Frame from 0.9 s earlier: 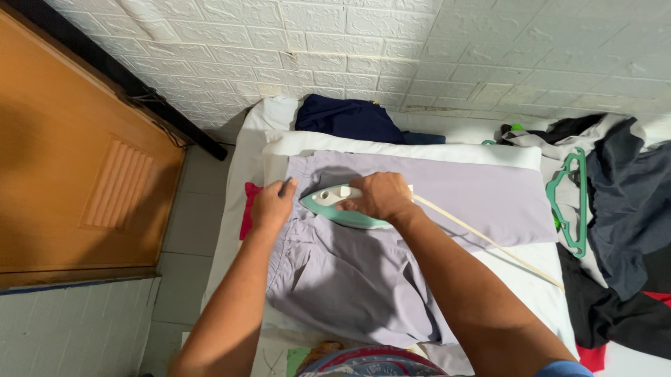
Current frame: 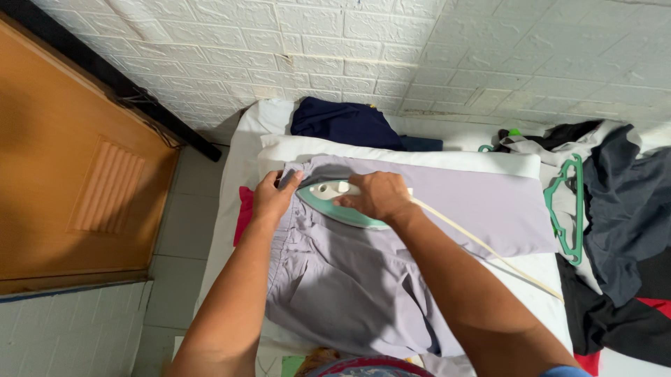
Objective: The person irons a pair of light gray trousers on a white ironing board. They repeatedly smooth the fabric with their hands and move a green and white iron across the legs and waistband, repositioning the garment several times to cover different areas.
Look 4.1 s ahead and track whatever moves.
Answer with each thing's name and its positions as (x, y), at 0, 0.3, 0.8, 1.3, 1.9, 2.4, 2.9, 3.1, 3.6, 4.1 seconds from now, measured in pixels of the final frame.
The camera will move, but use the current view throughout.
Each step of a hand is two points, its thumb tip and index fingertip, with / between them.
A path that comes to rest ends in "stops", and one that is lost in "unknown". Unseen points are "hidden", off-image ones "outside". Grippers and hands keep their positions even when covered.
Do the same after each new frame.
green and white iron: (350, 203) (400, 203) (355, 190) (390, 210) (376, 227) (366, 233) (461, 220) (545, 231) (495, 238) (539, 250)
left hand: (298, 174)/(290, 176) (308, 173)/(290, 163) (287, 157)/(280, 162) (289, 194)/(276, 184) (298, 231)/(275, 205) (289, 230)/(282, 209) (296, 229)/(281, 210) (322, 223)/(310, 198) (443, 334)/(434, 320) (440, 318)/(428, 318)
right hand: (337, 205)/(351, 187) (384, 198)/(404, 181) (340, 188)/(356, 172) (383, 219)/(388, 193) (372, 236)/(378, 208) (361, 245)/(370, 219) (457, 223)/(474, 196) (537, 228)/(556, 213) (487, 242)/(499, 214) (531, 255)/(538, 227)

